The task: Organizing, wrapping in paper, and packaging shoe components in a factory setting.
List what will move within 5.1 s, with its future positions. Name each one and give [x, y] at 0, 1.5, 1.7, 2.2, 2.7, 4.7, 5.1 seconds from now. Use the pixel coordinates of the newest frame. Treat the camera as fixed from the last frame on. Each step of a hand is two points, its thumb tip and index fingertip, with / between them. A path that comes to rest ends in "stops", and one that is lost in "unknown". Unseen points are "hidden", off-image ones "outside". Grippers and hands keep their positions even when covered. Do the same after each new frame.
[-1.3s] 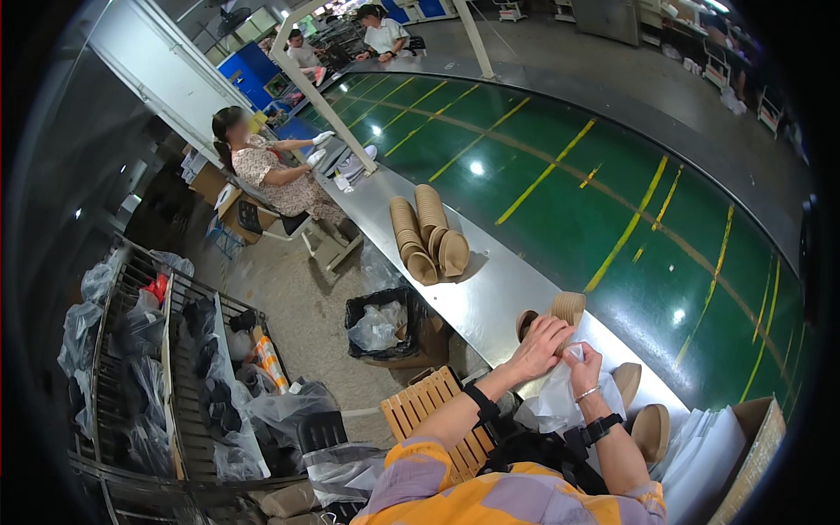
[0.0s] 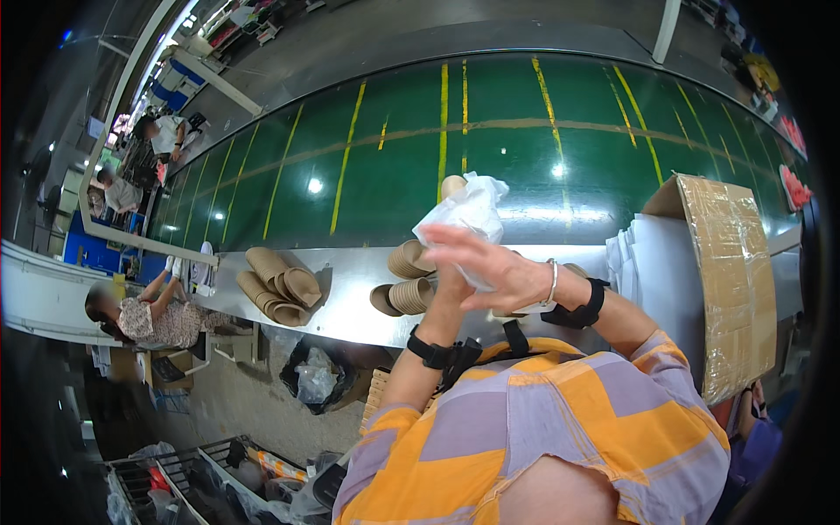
white tissue wrapping sheet: [467, 220] [535, 154] [549, 189] [539, 228] [468, 301] hidden hidden
single cardboard shoe insert: [453, 189] [557, 204] hidden hidden hidden hidden hidden
short stack of cardboard shoe inserts: [572, 276] [572, 276] [572, 276] [568, 287] [566, 295] [589, 303] [597, 318]
left hand: [453, 224]/[467, 209] [539, 169]/[539, 138] [554, 198]/[555, 186] [548, 248]/[538, 219] [467, 305]/[460, 289] [585, 280]/[584, 286] [586, 294]/[584, 295]
right hand: [463, 296]/[433, 262] [578, 179]/[627, 152] [560, 208]/[580, 182] [531, 179]/[546, 165] [581, 303]/[589, 288] [583, 399]/[597, 390] [573, 449]/[584, 446]

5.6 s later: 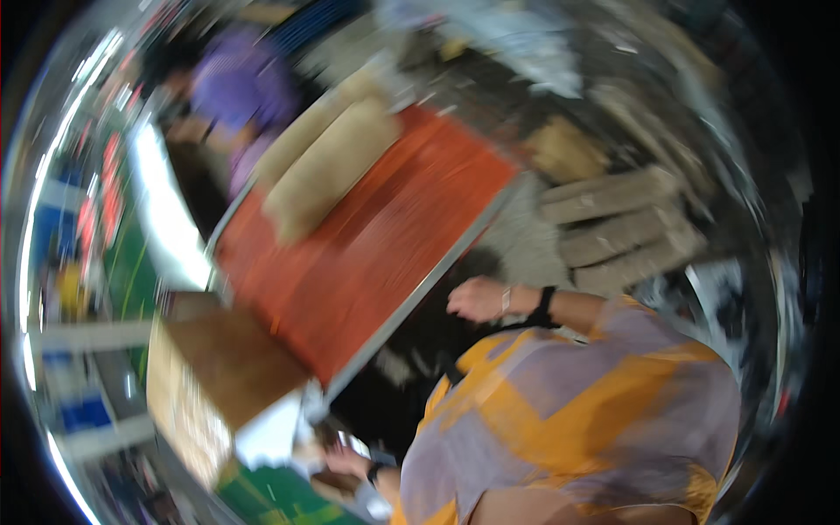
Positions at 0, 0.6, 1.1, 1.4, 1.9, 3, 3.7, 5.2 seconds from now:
brown paper wrapper: [442, 148] [442, 148] [442, 148] [442, 148] [442, 148] [526, 107] [532, 99] [409, 263]
left hand: [330, 434]/[332, 435] [381, 348]/[375, 349] [466, 192]/[458, 186] [558, 159]/[554, 153] [554, 173]/[553, 173] [554, 145]/[543, 149] [565, 151]/[554, 141] [379, 339]/[370, 344]
right hand: [451, 321]/[448, 317] [487, 295]/[486, 290] [534, 263]/[532, 254] [571, 219]/[567, 212] [599, 192]/[594, 185] [604, 167]/[601, 162] [574, 135]/[555, 112] [452, 192]/[434, 185]

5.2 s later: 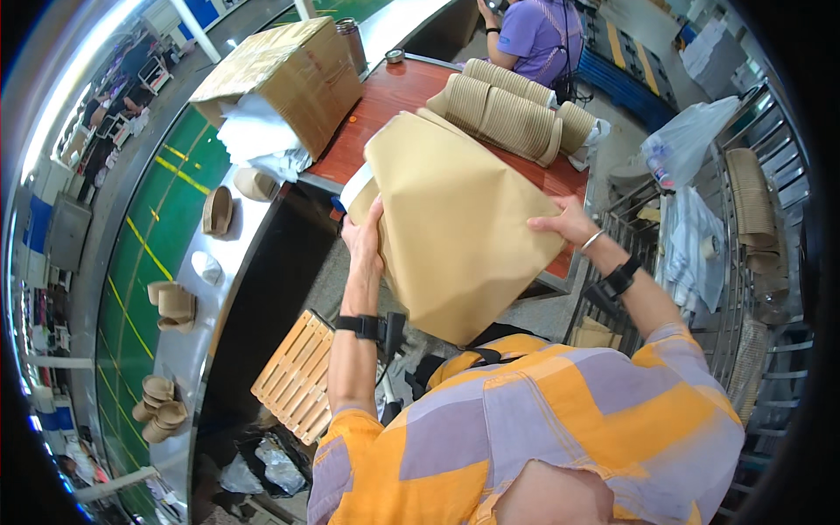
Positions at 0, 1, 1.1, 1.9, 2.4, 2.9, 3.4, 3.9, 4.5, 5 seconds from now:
brown paper wrapper: [453, 223] [434, 210] [435, 209] [438, 211] [442, 202] [450, 201] [506, 238] [448, 201] [491, 223] [493, 241]
stack of white tissue sheets: hidden hidden hidden hidden hidden [375, 189] [427, 179] [379, 147] [427, 160] [427, 167]
left hand: [380, 200]/[370, 203] [369, 205]/[374, 210] [372, 211]/[376, 214] [353, 207]/[373, 216] [362, 206]/[380, 215] [384, 215]/[388, 218] [383, 209]/[390, 207] [393, 195]/[389, 190] [382, 180]/[379, 172] [375, 171]/[364, 147]
right hand: [531, 224]/[531, 212] [502, 208]/[508, 210] [497, 206]/[508, 197] [405, 233]/[408, 181] [385, 230]/[391, 224] [409, 227]/[411, 229] [523, 283]/[522, 279] [412, 203]/[456, 161] [530, 228]/[528, 229] [501, 270]/[499, 273]

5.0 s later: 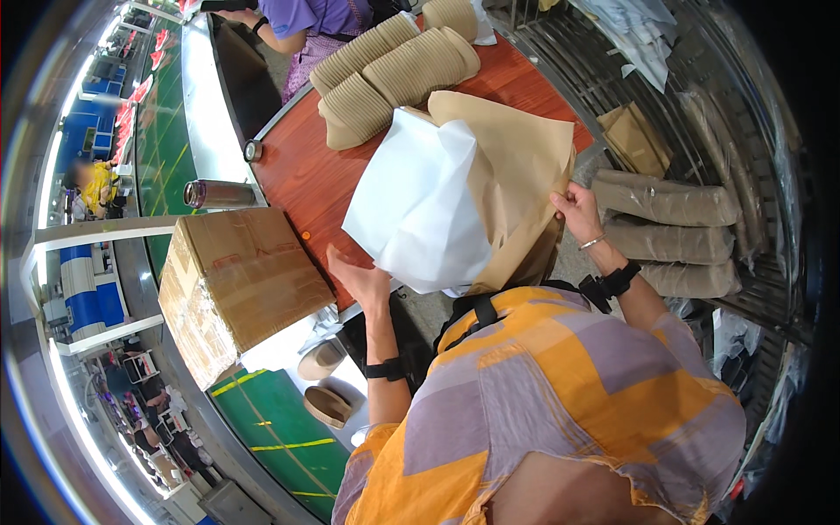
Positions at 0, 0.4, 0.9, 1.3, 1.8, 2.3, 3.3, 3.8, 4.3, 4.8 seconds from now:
brown paper wrapper: [518, 177] [515, 183] [456, 173] stops
stack of white tissue sheets: [417, 203] [417, 203] [418, 204] [410, 217] [417, 228] [395, 263] [275, 410] [270, 361] [274, 348] [286, 344]
left hand: [381, 248]/[347, 244] [426, 184]/[402, 154] [408, 169]/[387, 152] [395, 193]/[389, 182] [396, 198]/[393, 179] [359, 278]/[349, 255] [250, 407]/[248, 399] [241, 343]/[234, 338] [230, 307]/[219, 304] [245, 304]/[232, 296]
right hand: [552, 194]/[552, 197] [553, 193]/[554, 197] [454, 188]/[444, 175] [449, 182]/[437, 154] [444, 169]/[435, 156] [464, 197]/[440, 147] [334, 358]/[326, 342] [292, 291]/[293, 274] [294, 274]/[280, 257] [333, 364]/[312, 358]

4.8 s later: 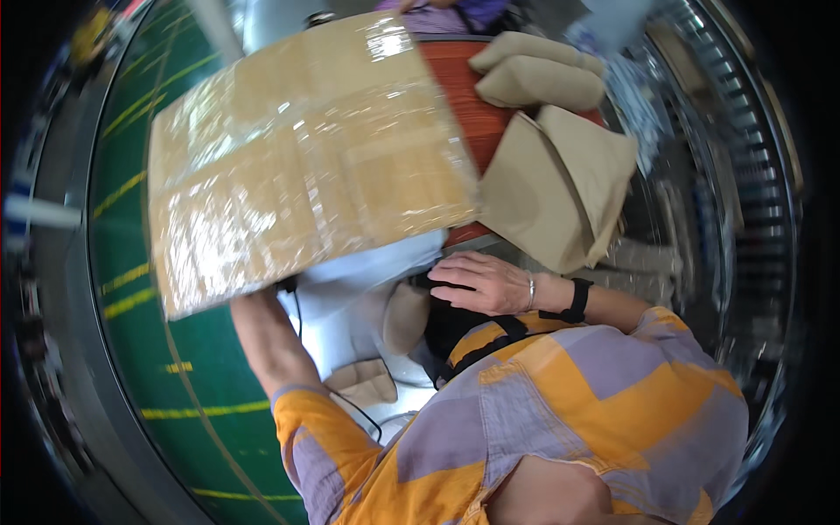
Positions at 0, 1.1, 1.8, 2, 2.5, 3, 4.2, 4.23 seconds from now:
brown paper wrapper: [558, 184] [554, 204] [472, 183] [449, 166] [478, 164] [498, 160] stops
taped brown paper wrapper: hidden [575, 190] [575, 190] [575, 190] [575, 190] [578, 192] [602, 134] [602, 134]
stack of white tissue sheets: [367, 266] [413, 254] stops
stack of white tissue sheets: hidden hidden hidden hidden hidden [540, 246] [564, 194] [562, 196]
left hand: [275, 205]/[257, 187] [446, 231]/[400, 226] [471, 197]/[470, 168] [453, 158]/[448, 134] [468, 180]/[462, 152] [552, 259]/[538, 250] [542, 231]/[528, 238] [542, 231]/[528, 238]
right hand: [460, 297]/[443, 283] [570, 206]/[577, 190] [584, 179]/[586, 168] [582, 170]/[584, 161] [588, 178]/[591, 157] [609, 167]/[608, 164] [594, 232]/[595, 230] [593, 231]/[593, 230]

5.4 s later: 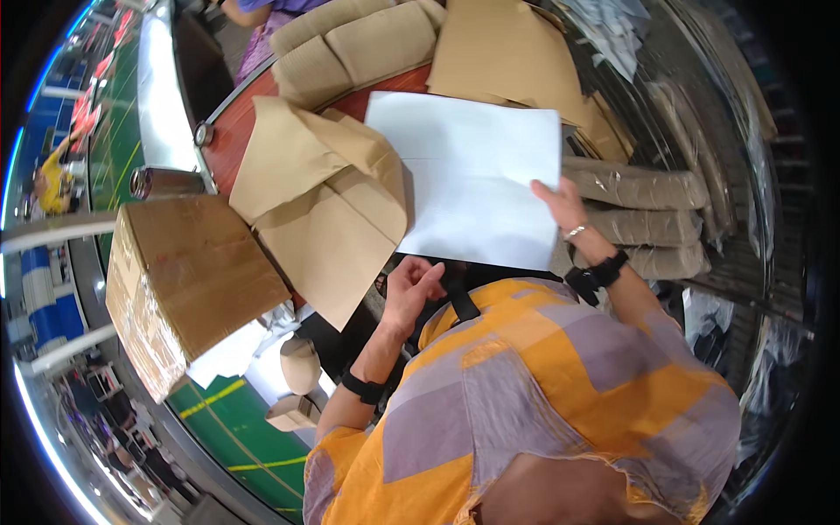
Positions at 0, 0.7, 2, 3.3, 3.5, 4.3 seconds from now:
taped brown paper wrapper: [505, 59] [505, 59] [505, 59] [476, 169] [465, 170] [469, 164]
stack of white tissue sheets: [472, 177] [556, 117] [227, 388] [236, 352] stops
left hand: [439, 263]/[436, 271] [445, 151]/[467, 147] [204, 391]/[198, 380] [202, 381]/[194, 389] [270, 384]/[271, 386] [410, 241]/[414, 232]
right hand: [532, 183]/[528, 175] [667, 116]/[643, 70] [239, 332]/[237, 310] [498, 148]/[508, 110] [493, 143]/[494, 98] [524, 89]/[530, 90]

